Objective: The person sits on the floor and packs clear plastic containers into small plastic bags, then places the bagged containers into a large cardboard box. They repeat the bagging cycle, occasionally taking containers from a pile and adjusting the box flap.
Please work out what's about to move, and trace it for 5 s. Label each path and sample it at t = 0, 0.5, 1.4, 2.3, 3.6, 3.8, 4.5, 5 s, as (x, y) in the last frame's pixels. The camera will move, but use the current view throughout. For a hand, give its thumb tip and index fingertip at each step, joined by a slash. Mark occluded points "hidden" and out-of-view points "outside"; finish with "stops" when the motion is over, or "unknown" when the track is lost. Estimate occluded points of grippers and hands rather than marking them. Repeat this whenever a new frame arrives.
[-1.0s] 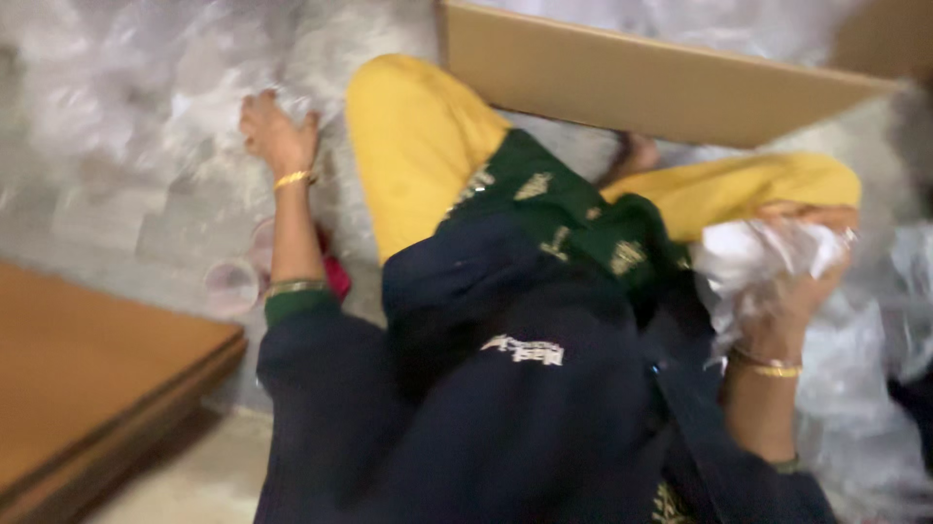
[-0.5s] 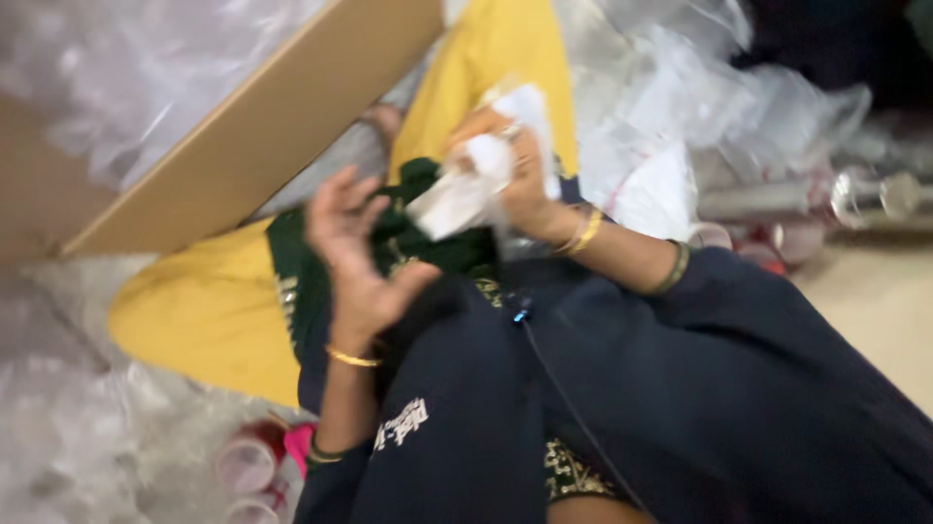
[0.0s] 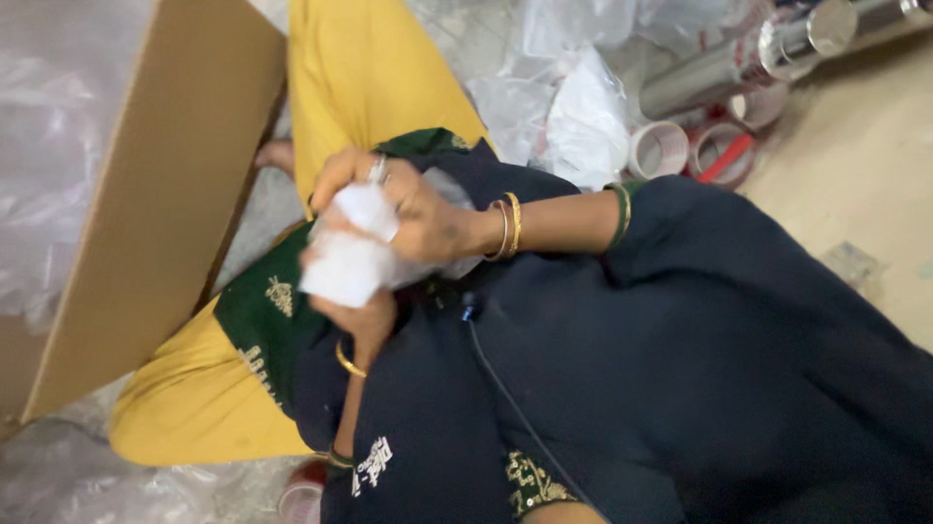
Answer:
crumpled white plastic wrapping: (354, 247) (451, 82) (550, 49) (546, 76) (516, 118) (513, 114) (547, 185) (587, 194)
left hand: (385, 248)/(340, 232) (346, 231)/(302, 214) (360, 219)/(338, 203) (386, 206)/(367, 185) (509, 183)/(509, 139) (533, 202)/(525, 168) (559, 245)/(557, 234) (574, 232)/(543, 240)
right hand: (340, 226)/(324, 207) (533, 97)/(513, 83) (604, 50)/(588, 32) (578, 59)/(554, 46) (583, 177)/(575, 165) (577, 178)/(560, 163) (583, 211)/(568, 207) (558, 121)/(561, 69)

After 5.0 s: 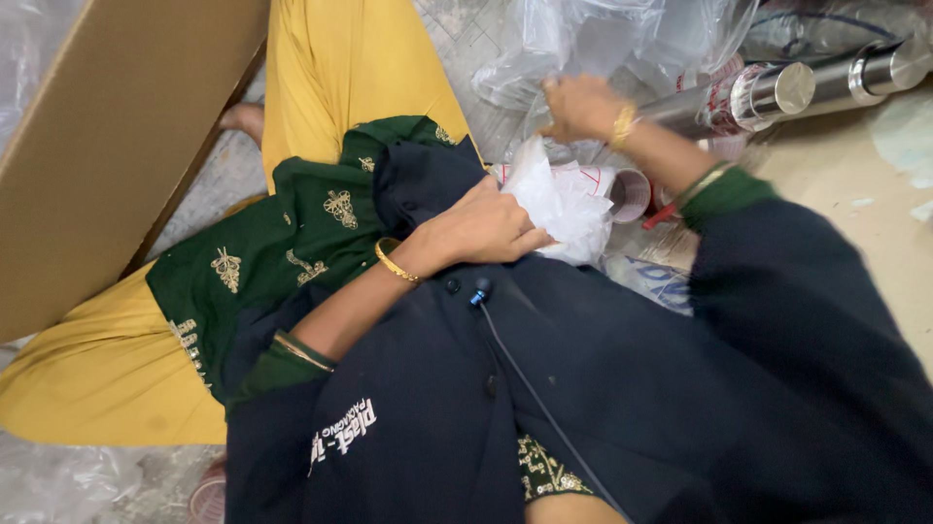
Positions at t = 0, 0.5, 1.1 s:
crumpled white plastic wrapping: (561, 207) (557, 187) (527, 210)
left hand: (544, 242)/(513, 246) (542, 211)/(522, 213) (521, 155)/(515, 154)
right hand: (540, 134)/(549, 84) (563, 124)/(552, 115) (576, 258)/(559, 235)

